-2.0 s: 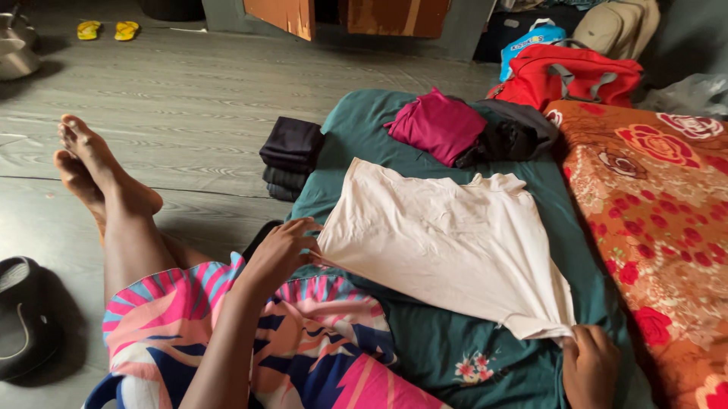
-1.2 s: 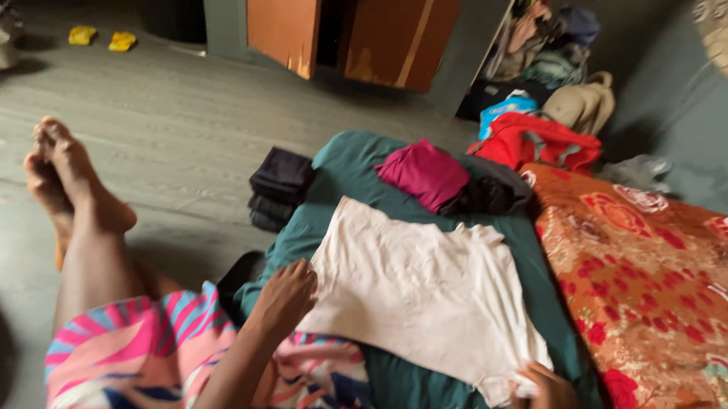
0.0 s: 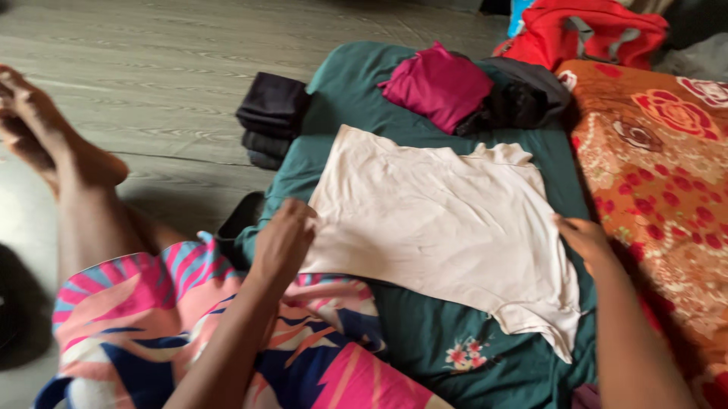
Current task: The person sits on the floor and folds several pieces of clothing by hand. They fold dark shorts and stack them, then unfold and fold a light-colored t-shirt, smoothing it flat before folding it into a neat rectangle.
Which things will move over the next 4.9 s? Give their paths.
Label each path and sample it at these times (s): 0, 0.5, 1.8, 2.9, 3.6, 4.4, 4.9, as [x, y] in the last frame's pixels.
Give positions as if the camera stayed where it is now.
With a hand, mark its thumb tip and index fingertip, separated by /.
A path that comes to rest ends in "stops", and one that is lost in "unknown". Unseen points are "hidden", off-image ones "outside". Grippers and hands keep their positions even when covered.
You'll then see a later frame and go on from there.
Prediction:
white t-shirt: [438, 225] [438, 229] [438, 236] [445, 224] [454, 217] stops
left hand: [313, 233]/[313, 218] [317, 247]/[301, 243] [349, 132]/[342, 128] [390, 219]/[386, 187] [383, 218]/[372, 186] [356, 211]/[348, 185] [353, 213]/[340, 183]
right hand: [554, 218]/[555, 226] [570, 224]/[565, 229] [545, 175]/[545, 180] [526, 168]/[529, 169] [389, 225]/[385, 194] [355, 206]/[365, 181] [521, 232]/[544, 209]

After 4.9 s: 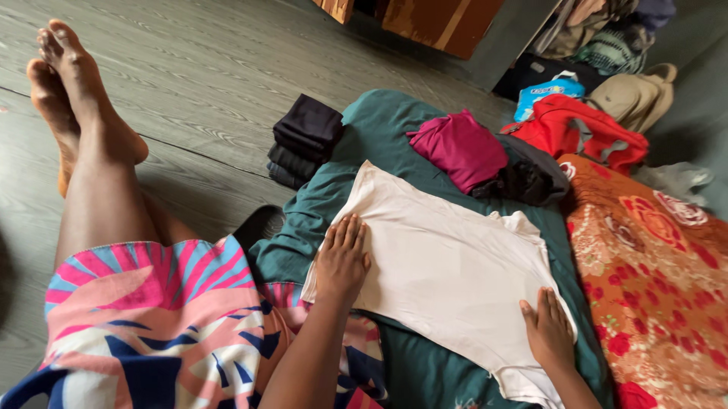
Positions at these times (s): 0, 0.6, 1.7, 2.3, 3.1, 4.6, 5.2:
white t-shirt: [446, 270] [446, 270] [446, 270] [446, 270] [446, 270] [463, 271] [474, 287]
left hand: [367, 252]/[361, 220] [353, 245]/[350, 217] [341, 247]/[339, 219] [344, 244]/[337, 230] [340, 251]/[336, 231] [336, 252]/[326, 251] [350, 264]/[354, 236]
right hand: [519, 303]/[543, 285] [356, 244]/[367, 217] [345, 255]/[349, 224] [353, 271]/[360, 241] [482, 346]/[513, 328] outside/[568, 408] [546, 408]/[545, 406]

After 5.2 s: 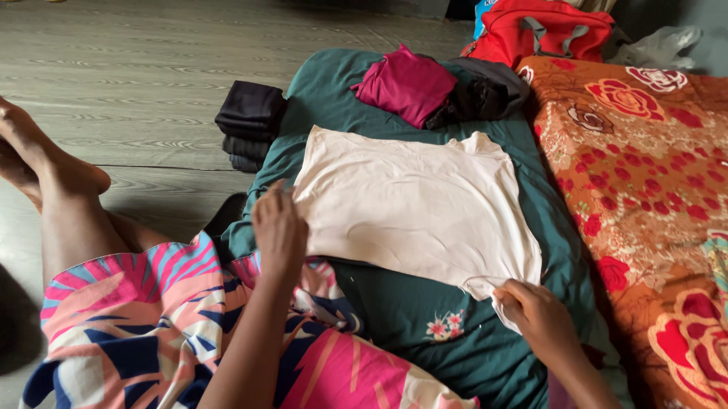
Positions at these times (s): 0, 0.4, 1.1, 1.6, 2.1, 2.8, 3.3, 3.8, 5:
white t-shirt: [415, 207] [410, 202] [410, 202] [430, 220] [435, 221] [415, 227] [409, 239] stops
left hand: [297, 219]/[292, 192] [358, 242]/[349, 208] [330, 227]/[324, 207] [413, 245]/[418, 216] [464, 247]/[466, 210] [327, 202]/[316, 177] [332, 199]/[325, 169] [416, 226]/[421, 193] [354, 161]/[349, 135]
right hand: [497, 293]/[500, 292] [375, 238]/[376, 208] [524, 196]/[521, 195] [505, 220]/[512, 222] [527, 217]/[530, 221] [517, 221]/[522, 223] [515, 231]/[522, 226] [522, 224]/[527, 213] [521, 236]/[522, 220]

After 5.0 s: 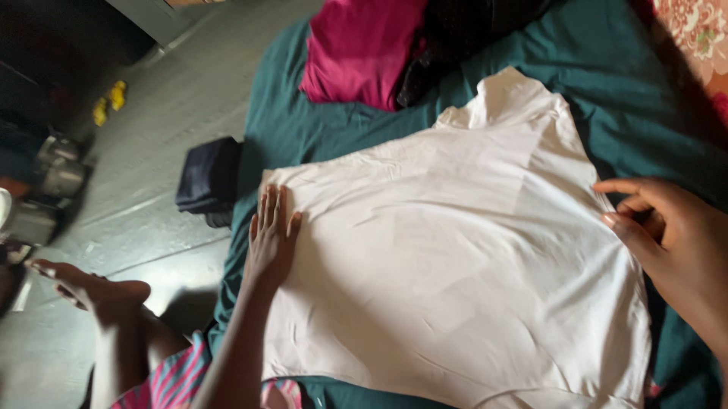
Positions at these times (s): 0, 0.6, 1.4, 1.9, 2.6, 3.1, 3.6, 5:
white t-shirt: [444, 267] [438, 281] [445, 270] stops
left hand: [301, 216]/[282, 185] [267, 182]/[261, 181] [324, 191]/[308, 157] [418, 211]/[423, 168] [384, 239]/[380, 191] [282, 221]/[265, 194] [488, 272]/[492, 210] outside/[656, 367]

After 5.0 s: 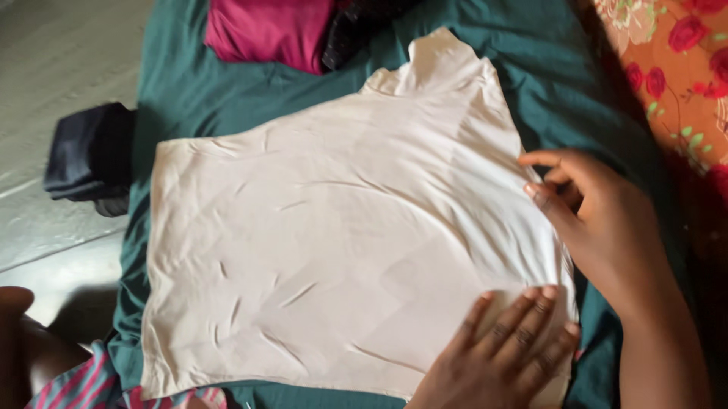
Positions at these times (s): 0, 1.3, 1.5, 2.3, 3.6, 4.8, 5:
white t-shirt: [353, 244] [338, 233] [327, 220] [327, 220] [315, 215] [259, 272] [255, 297]
left hand: [551, 379]/[564, 325] [550, 396]/[544, 396] [550, 353]/[540, 357] [550, 136]/[552, 65] [186, 168]/[170, 146] [141, 280]/[122, 268] [164, 304]/[146, 300]
right hand: [527, 189]/[527, 161] [542, 171]/[547, 138] [536, 175]/[540, 140] [560, 178]/[561, 146] [546, 116]/[552, 97] [479, 118]/[504, 102] [484, 255]/[499, 250]

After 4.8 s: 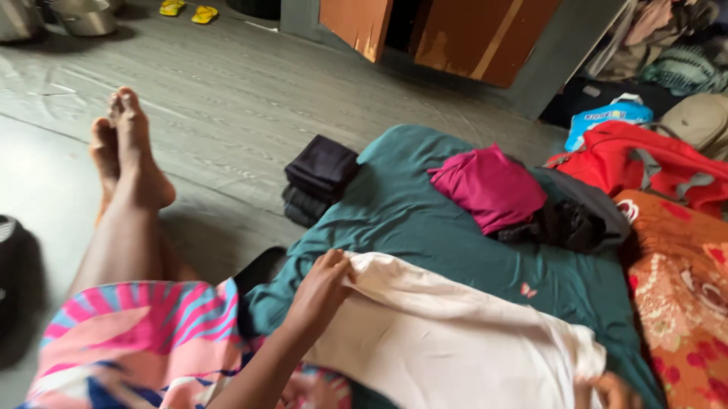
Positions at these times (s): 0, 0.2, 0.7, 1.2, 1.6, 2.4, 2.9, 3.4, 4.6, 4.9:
white t-shirt: [449, 347] [459, 361] [463, 392] [465, 351] [519, 201] [461, 352] [448, 372] [438, 367] [442, 319] [452, 317]
left hand: [349, 291]/[351, 278] [356, 317]/[351, 307] [333, 299]/[327, 289] [356, 233]/[346, 218] [368, 84]/[364, 80] [294, 340]/[298, 331] [301, 331]/[288, 332] [280, 307]/[283, 304] [341, 204]/[339, 199] [339, 218]/[336, 221]
right hand: [571, 353]/[586, 355] outside outside [658, 324]/[649, 325] outside outside outside [605, 335]/[594, 334] [573, 268]/[569, 265] [571, 256]/[563, 259]

